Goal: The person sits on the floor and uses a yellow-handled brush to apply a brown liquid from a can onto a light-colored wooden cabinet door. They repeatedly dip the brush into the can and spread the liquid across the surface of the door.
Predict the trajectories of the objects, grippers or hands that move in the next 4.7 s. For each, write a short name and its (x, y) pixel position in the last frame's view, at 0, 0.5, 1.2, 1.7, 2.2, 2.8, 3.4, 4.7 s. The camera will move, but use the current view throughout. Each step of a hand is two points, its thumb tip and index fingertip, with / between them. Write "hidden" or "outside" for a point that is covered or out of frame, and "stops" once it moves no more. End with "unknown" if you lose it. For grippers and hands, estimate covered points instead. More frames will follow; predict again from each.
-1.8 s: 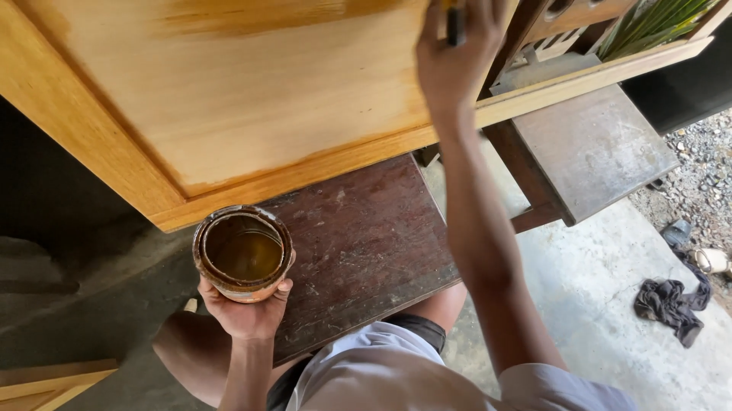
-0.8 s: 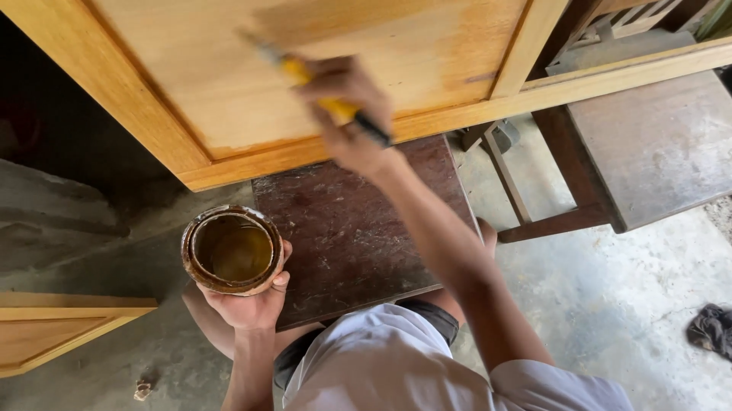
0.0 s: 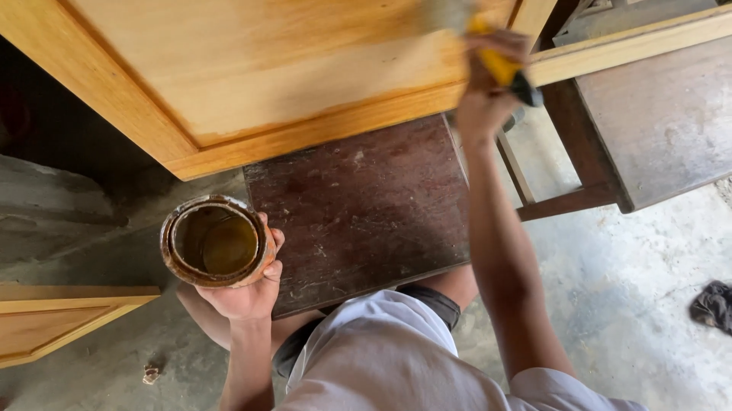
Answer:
orange can of varnish: (216, 242) (218, 239) (201, 238) (202, 233) (202, 232) (214, 221) (226, 214) (222, 219)
yellow-handled paintbrush: (486, 48) (341, 101) (401, 96) (335, 154) (516, 97) (495, 103) (529, 60) (517, 99)
left hand: (196, 268)/(237, 214) (195, 263)/(238, 212) (177, 258)/(221, 213) (179, 257)/(222, 211) (188, 255)/(225, 204) (202, 245)/(237, 197) (210, 243)/(253, 191) (200, 244)/(247, 199)
right hand: (468, 49)/(474, 47) (347, 106)/(345, 109) (392, 116)/(389, 120) (337, 164)/(331, 162) (503, 98)/(506, 100) (485, 105)/(493, 111) (528, 66)/(538, 56) (500, 97)/(516, 99)

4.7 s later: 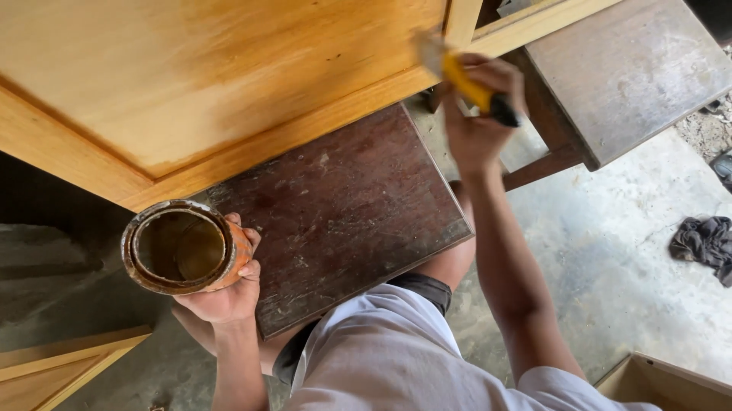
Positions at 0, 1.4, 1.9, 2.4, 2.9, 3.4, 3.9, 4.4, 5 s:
orange can of varnish: (184, 248) (183, 246) (183, 240) (196, 220) (193, 217) (154, 257) (133, 263) (144, 254) (177, 267)
yellow-handled paintbrush: (460, 76) outside (359, 102) (456, 75) (333, 101) (100, 248) (74, 265) (122, 248) (79, 293)
left hand: (164, 278)/(208, 222) (165, 275)/(204, 218) (184, 274)/(216, 207) (182, 248)/(200, 191) (149, 250)/(180, 214) (99, 262)/(127, 217) (79, 267)/(109, 222) (83, 259)/(106, 213) (111, 274)/(133, 222)
right hand: (444, 77)/(458, 77) outside (354, 119)/(354, 104) (451, 83)/(453, 71) (325, 99)/(324, 98) (104, 261)/(94, 245) (76, 271)/(69, 259) (120, 247)/(125, 237) (78, 295)/(62, 291)

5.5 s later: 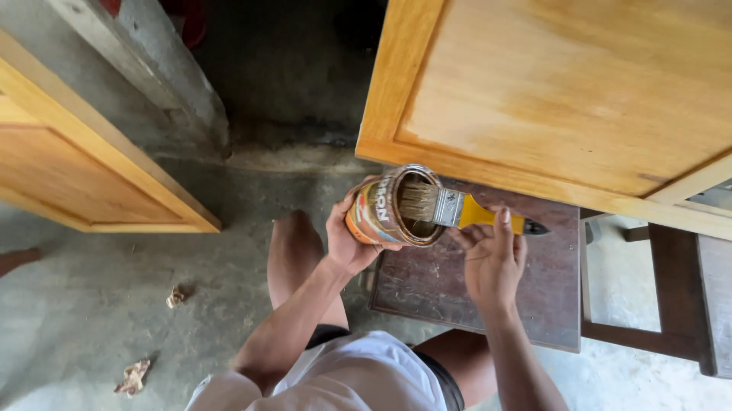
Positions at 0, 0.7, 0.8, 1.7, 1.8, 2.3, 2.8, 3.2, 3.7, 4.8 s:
orange can of varnish: (395, 208) (392, 224) (391, 224) (375, 240) (367, 238) (359, 235) (358, 239) (359, 239) (357, 242) (352, 241)
yellow-handled paintbrush: (471, 212) (568, 25) (598, 32) (540, 66) (593, 102) (542, 97) (532, 137) (520, 127) (478, 128) (465, 178)
left hand: (350, 193)/(381, 182) (348, 219)/(386, 207) (347, 218)/(383, 207) (328, 230)/(356, 211) (322, 229)/(356, 215) (314, 230)/(352, 218) (314, 232)/(347, 220) (313, 234)/(348, 221) (309, 232)/(343, 225) (308, 231)/(341, 219)
right hand: (501, 214)/(485, 212) (559, 16)/(582, 18) (597, 23)/(618, 29) (540, 66)/(564, 72) (590, 97)/(614, 110) (536, 99)/(559, 109) (522, 136)/(543, 147) (508, 126)/(528, 134) (477, 134)/(494, 147) (454, 176)/(458, 189)

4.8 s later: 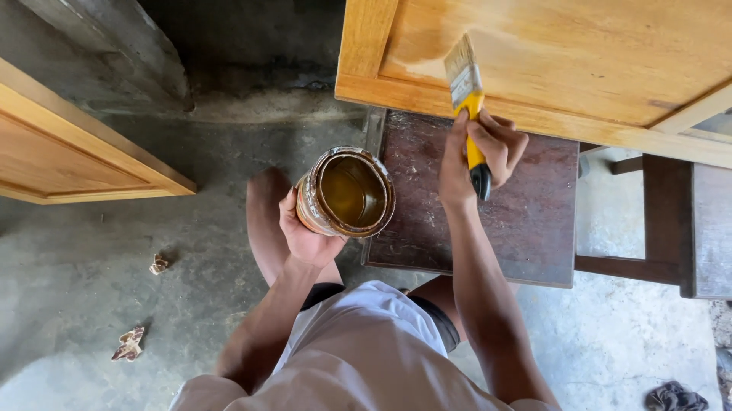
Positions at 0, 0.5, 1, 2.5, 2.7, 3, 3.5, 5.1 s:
orange can of varnish: (344, 194) (343, 194) (333, 196) (319, 198) (321, 196) (319, 194) (328, 196) (324, 190)
yellow-handled paintbrush: (470, 114) (425, 114) (409, 117) (519, 33) (472, 70) (421, 109) (552, 65) hidden
left hand: (293, 186)/(329, 171) (291, 186)/(327, 171) (280, 192)/(311, 171) (269, 200)/(306, 176) (271, 197)/(302, 175) (265, 197)/(300, 174) (279, 197)/(316, 177) (272, 192)/(308, 172)
right hand: (457, 113)/(463, 128) (430, 117)/(436, 128) (403, 124)/(405, 131) (508, 26)/(539, 33) unknown

